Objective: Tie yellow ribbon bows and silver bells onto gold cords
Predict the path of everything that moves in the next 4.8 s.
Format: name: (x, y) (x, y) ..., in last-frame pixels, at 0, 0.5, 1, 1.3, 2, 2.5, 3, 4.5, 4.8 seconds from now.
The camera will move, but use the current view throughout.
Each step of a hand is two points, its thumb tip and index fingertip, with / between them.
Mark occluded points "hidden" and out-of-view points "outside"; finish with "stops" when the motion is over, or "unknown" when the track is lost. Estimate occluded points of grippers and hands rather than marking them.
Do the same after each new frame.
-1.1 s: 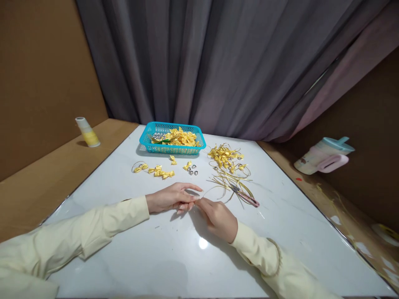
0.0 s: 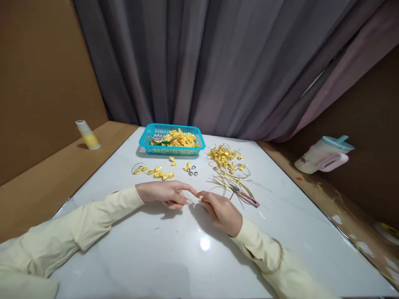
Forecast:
left hand: (192, 202)/(200, 200) (197, 211)/(198, 199) (203, 201)/(195, 208) (203, 196)/(195, 202) (200, 198)/(197, 203) (194, 197)/(194, 192) (206, 193)/(201, 195) (202, 187)/(204, 189) (199, 188)/(202, 191)
right hand: (206, 202)/(198, 198) (204, 207)/(196, 210) (210, 204)/(202, 201) (209, 201)/(204, 194) (202, 200)/(203, 205) (201, 200)/(203, 204) (206, 194)/(206, 198) (203, 192)/(205, 199) (203, 192)/(205, 199)

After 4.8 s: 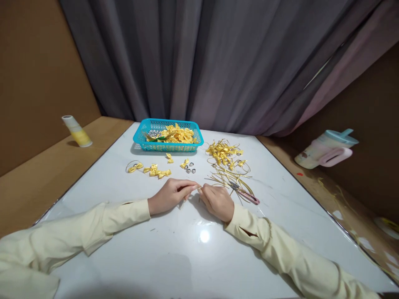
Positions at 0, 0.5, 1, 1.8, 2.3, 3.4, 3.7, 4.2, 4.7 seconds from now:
left hand: (195, 188)/(199, 190) (195, 196)/(200, 196) (197, 194)/(198, 198) (198, 189)/(198, 192) (196, 188)/(197, 191) (198, 187)/(196, 191) (196, 187)/(195, 191) (197, 184)/(195, 190) (197, 183)/(188, 190)
right hand: (199, 191)/(202, 198) (200, 193)/(204, 203) (201, 189)/(205, 200) (199, 191)/(197, 194) (197, 190)/(197, 189) (199, 190)/(195, 191) (199, 190)/(194, 191) (200, 189)/(195, 187) (201, 190)/(196, 187)

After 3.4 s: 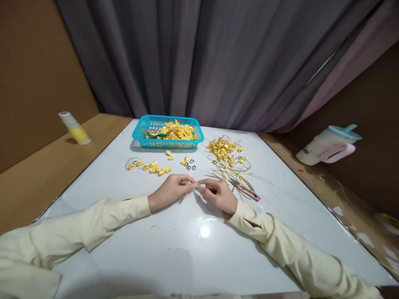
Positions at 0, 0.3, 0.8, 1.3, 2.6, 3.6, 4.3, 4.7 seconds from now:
left hand: (199, 184)/(197, 188) (197, 184)/(196, 187) (198, 181)/(195, 186) (198, 180)/(189, 186) (195, 189)/(195, 180) (191, 190)/(196, 185) (196, 190)/(198, 188) (196, 190)/(195, 194)
right hand: (199, 187)/(195, 188) (200, 187)/(195, 188) (200, 185)/(195, 184) (202, 186)/(197, 183) (201, 189)/(195, 189) (200, 188)/(195, 188) (200, 185)/(199, 189) (209, 184)/(203, 181)

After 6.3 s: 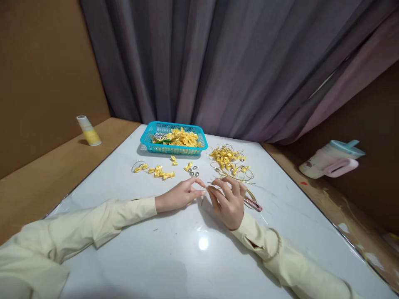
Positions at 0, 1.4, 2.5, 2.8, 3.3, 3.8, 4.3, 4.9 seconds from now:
left hand: (208, 191)/(205, 189) (204, 189)/(208, 191) (205, 191)/(206, 194) (203, 190)/(206, 194) (205, 187)/(207, 191) (202, 194)/(206, 195) (203, 200)/(206, 202) (207, 194)/(204, 199)
right hand: (212, 188)/(209, 189) (206, 192)/(205, 196) (209, 191)/(207, 187) (206, 190)/(205, 188) (204, 193)/(207, 200) (205, 193)/(208, 203) (203, 192)/(211, 207) (205, 198)/(201, 200)

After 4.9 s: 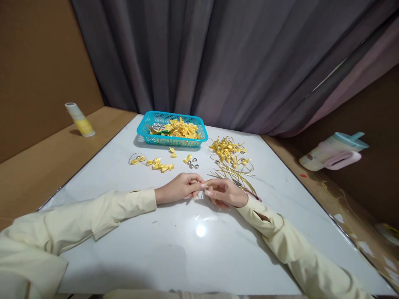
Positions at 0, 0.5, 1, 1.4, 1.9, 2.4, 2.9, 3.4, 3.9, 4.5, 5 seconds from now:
left hand: (208, 186)/(204, 191) (205, 184)/(204, 189) (204, 182)/(203, 187) (202, 183)/(203, 188) (202, 181)/(201, 187) (203, 181)/(201, 186) (205, 179)/(203, 183) (204, 179)/(201, 183) (205, 180)/(202, 185) (226, 180)/(215, 191) (216, 176)/(212, 183)
right hand: (205, 190)/(201, 192) (204, 188)/(208, 193) (205, 188)/(205, 186) (205, 186)/(198, 187) (206, 188)/(199, 188) (206, 185)/(201, 190) (209, 186)/(203, 184) (214, 185)/(208, 179) (204, 186)/(204, 186) (219, 175)/(215, 172) (214, 183)/(214, 187)

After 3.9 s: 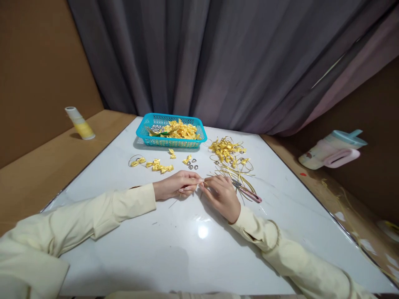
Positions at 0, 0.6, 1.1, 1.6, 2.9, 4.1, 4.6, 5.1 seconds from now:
thin gold cord: (201, 184) (209, 192) (206, 186) (206, 191) (193, 165) (196, 175) (195, 176) (192, 171)
left hand: (203, 181)/(201, 186) (224, 180)/(214, 191) (214, 176)/(211, 183) (213, 182)/(214, 188) (197, 153)/(192, 165) (195, 169)/(193, 174) (194, 170)/(192, 178) (194, 166)/(190, 174)
right hand: (203, 186)/(203, 186) (217, 175)/(213, 173) (213, 184)/(213, 187) (215, 186)/(216, 198) (189, 169)/(190, 170) (195, 179)/(195, 179) (196, 176)/(191, 185) (196, 173)/(190, 170)

